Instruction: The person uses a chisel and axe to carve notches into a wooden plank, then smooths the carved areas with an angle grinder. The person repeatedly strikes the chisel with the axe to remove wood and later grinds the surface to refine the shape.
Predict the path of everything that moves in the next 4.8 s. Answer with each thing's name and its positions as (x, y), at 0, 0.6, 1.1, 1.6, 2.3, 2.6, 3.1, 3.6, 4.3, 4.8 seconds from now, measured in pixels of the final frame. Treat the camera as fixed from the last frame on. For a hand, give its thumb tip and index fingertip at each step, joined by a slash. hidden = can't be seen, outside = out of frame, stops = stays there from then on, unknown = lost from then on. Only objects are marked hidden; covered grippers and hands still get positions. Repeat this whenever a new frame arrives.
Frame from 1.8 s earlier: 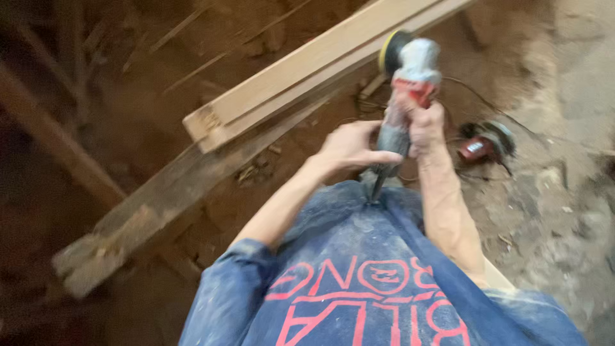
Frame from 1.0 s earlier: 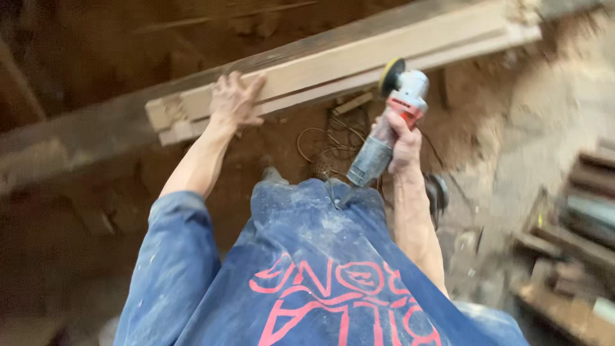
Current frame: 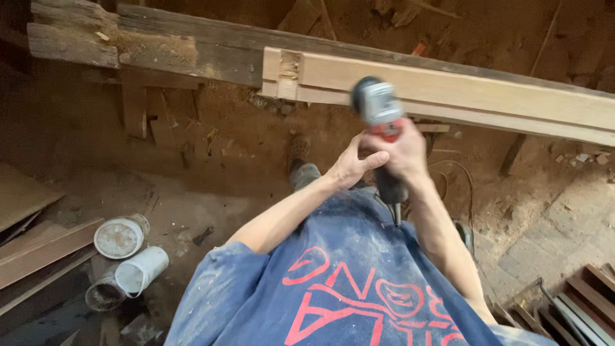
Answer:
grey and red angle grinder: (383, 130) (346, 139) (460, 152) (399, 152) (375, 146) (303, 138) (357, 145) (426, 158) (327, 136) (268, 128)
left hand: (386, 157)/(378, 138) (356, 146)/(357, 137) (478, 162)/(476, 160) (415, 160)/(415, 154) (388, 153)/(387, 148) (315, 142)/(317, 134) (368, 152)/(370, 146) (437, 165)/(436, 164) (336, 140)/(344, 137) (275, 133)/(277, 122)
right hand: (365, 139)/(382, 124) (328, 142)/(353, 130) (444, 150)/(462, 149) (387, 156)/(403, 147) (359, 151)/(370, 141) (292, 149)/(311, 130) (340, 152)/(366, 141) (407, 158)/(423, 156) (311, 143)/(339, 132) (254, 139)/(283, 127)

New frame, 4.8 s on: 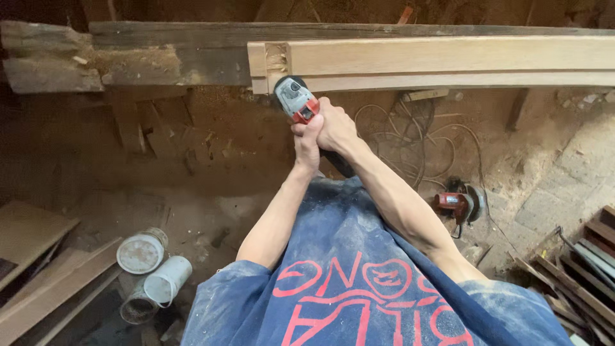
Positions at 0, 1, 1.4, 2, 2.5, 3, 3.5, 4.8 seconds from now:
grey and red angle grinder: (307, 115) (538, 147) (454, 141) (390, 132) (571, 159) outside (502, 162) (515, 168)
left hand: (318, 120)/(315, 107) (562, 157)/(557, 151) (476, 148)/(471, 141) (408, 139)/(403, 127) (598, 167)/(589, 162) outside (523, 173)/(510, 163) (537, 179)/(519, 169)
right hand: (293, 130)/(320, 111) (516, 148)/(527, 144) (436, 148)/(456, 133) (377, 146)/(398, 128) (549, 157)/(559, 153) (600, 173)/(612, 168) (486, 171)/(502, 156) (498, 169)/(509, 162)

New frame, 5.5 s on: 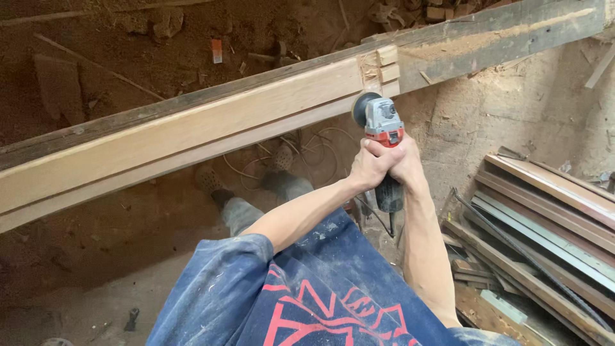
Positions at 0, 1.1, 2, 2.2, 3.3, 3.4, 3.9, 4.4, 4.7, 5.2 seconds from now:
grey and red angle grinder: (384, 142) (258, 152) (400, 157) (346, 153) (133, 149) (150, 149) (297, 152) (282, 149) (208, 146) (183, 138)
left hand: (402, 150)/(384, 146) (270, 161)/(271, 146) (417, 165)/(413, 159) (361, 162)/(361, 154) (141, 155)/(153, 143) (159, 156)/(170, 144) (306, 161)/(310, 154) (291, 158)/(295, 149) (219, 152)/(227, 144) (193, 144)/(203, 132)
right hand: (367, 144)/(378, 136) (243, 169)/(270, 145) (380, 160)/(405, 147) (328, 164)/(354, 147) (115, 170)/(151, 142) (132, 170)/(167, 142) (279, 160)/(306, 147) (264, 156)/(286, 142) (190, 161)/(217, 141) (170, 159)/(197, 129)

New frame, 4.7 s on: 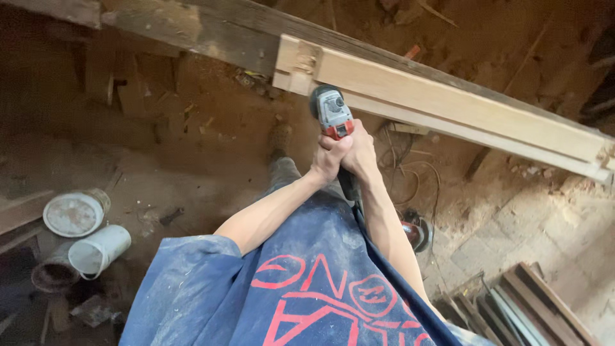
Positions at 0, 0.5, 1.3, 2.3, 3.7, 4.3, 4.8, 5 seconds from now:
grey and red angle grinder: (337, 133) (324, 119) (344, 120) (345, 128) (490, 191) (348, 139) (370, 139) (403, 155)
left hand: (350, 140)/(350, 137) (336, 126)/(340, 120) (355, 127)/(353, 122) (355, 138)/(356, 134) (507, 206)/(492, 192) (358, 147)/(360, 142) (378, 147)/(381, 142) (412, 163)/(412, 159)
right hand: (322, 140)/(341, 132) (309, 132)/(333, 116) (324, 125)/(340, 117) (328, 137)/(352, 128) (475, 187)/(487, 182) (334, 152)/(357, 138) (355, 147)/(377, 137) (389, 159)/(407, 153)

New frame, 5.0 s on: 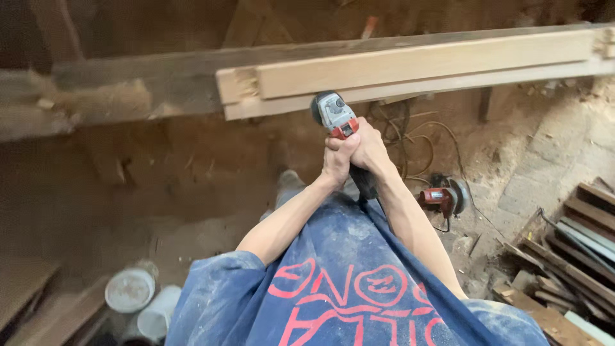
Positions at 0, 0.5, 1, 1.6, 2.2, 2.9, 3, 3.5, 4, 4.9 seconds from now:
grey and red angle grinder: (344, 133) (433, 139) (482, 135) (278, 143) (357, 142) (508, 150) (524, 150) (541, 149) (396, 153) (554, 151)
left hand: (354, 138)/(357, 132) (447, 146)/(444, 143) (499, 140)/(491, 143) (288, 147)/(288, 130) (371, 147)/(371, 138) (531, 158)/(521, 155) (551, 160)/(537, 158) (570, 157)/(551, 154) (413, 162)/(405, 148) (582, 160)/(559, 157)
right hand: (328, 142)/(350, 128) (419, 146)/(436, 136) (466, 138)/(477, 131) (272, 164)/(290, 132) (343, 156)/(364, 134) (487, 154)/(506, 144) (505, 154)/(524, 143) (520, 153)/(539, 140) (390, 168)/(404, 139) (538, 152)/(554, 143)

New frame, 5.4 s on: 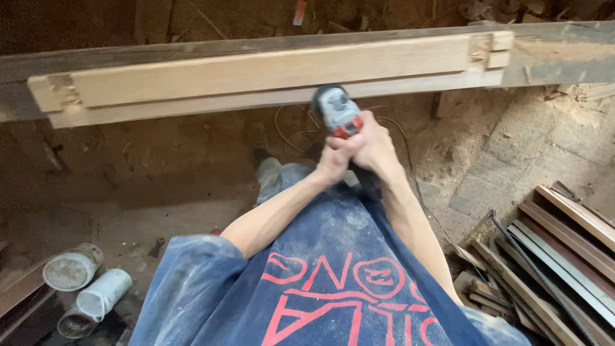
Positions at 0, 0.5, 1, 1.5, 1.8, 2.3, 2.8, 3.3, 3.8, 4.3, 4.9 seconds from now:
grey and red angle grinder: (346, 129) (282, 108) (368, 123) (443, 135) (471, 141) (336, 126) (160, 79) (249, 95) (337, 94) (223, 59) (218, 48)
left hand: (358, 138)/(363, 134) (290, 116)/(299, 110) (378, 132)/(384, 132) (456, 145)/(453, 149) (485, 152)/(478, 151) (345, 137)/(351, 134) (166, 89)/(179, 76) (259, 103)/(269, 101) (312, 107)/(307, 97) (184, 68)/(163, 41) (174, 52)/(164, 34)
right hand: (329, 144)/(358, 120) (261, 122)/(295, 99) (348, 129)/(378, 120) (423, 139)/(451, 130) (452, 139)/(476, 134) (317, 137)/(345, 115) (144, 97)/(174, 66) (228, 108)/(260, 91) (320, 97)/(341, 88) (208, 70)/(231, 43) (206, 62)/(230, 36)

